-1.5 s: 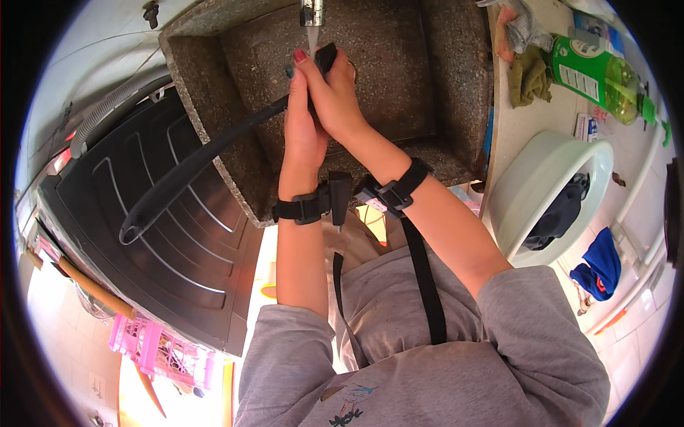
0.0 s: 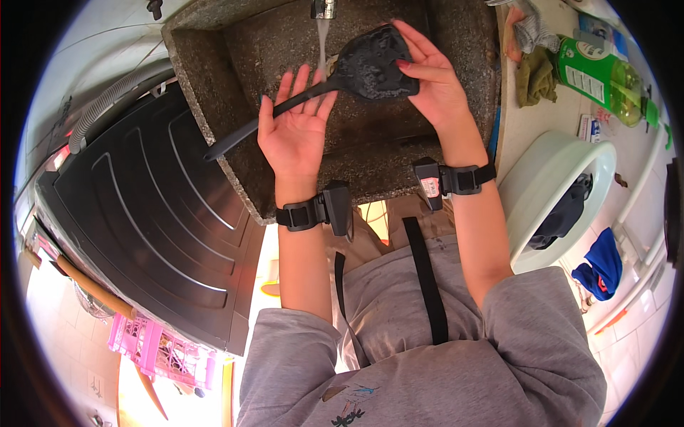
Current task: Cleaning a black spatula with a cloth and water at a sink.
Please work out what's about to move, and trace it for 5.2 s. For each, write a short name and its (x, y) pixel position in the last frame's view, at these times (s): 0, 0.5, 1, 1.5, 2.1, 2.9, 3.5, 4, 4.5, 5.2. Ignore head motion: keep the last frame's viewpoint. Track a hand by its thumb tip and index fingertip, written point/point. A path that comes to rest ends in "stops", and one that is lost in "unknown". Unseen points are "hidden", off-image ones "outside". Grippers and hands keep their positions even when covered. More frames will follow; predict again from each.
black spatula: (321, 89) (325, 92) (272, 113) (278, 134) (287, 135) (288, 115) (276, 124) (282, 135) (250, 180) (300, 212)
left hand: (265, 97)/(293, 72) (296, 87)/(317, 67) (292, 91)/(292, 67) (302, 103)/(294, 81) (313, 101)/(307, 73) (289, 83)/(305, 55) (292, 78)/(316, 60) (262, 125)/(284, 90) (261, 135)/(261, 113) (310, 180)/(293, 149)
right hand: (403, 70)/(394, 28) (411, 50)/(403, 32) (348, 60)/(340, 54) (315, 61)/(348, 65) (354, 57)/(342, 66) (343, 61)/(352, 51) (305, 67)/(328, 38) (332, 41)/(319, 63) (436, 38)/(452, 27) (427, 270)/(386, 248)

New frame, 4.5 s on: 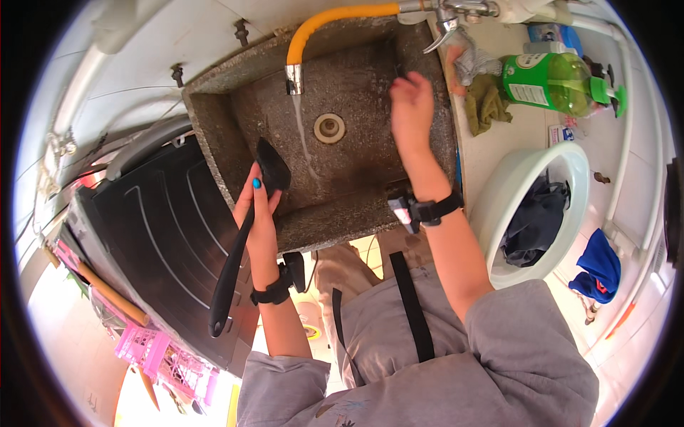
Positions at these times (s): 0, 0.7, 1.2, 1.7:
black spatula: (250, 217) (286, 239) (420, 204) (374, 153)
left hand: (258, 182)/(259, 165) (290, 213)/(279, 191) (296, 256)/(267, 233) (282, 369)/(277, 364)
right hand: (393, 89)/(408, 76) (358, 262)/(307, 232) (474, 112)/(477, 169) (373, 65)/(409, 94)

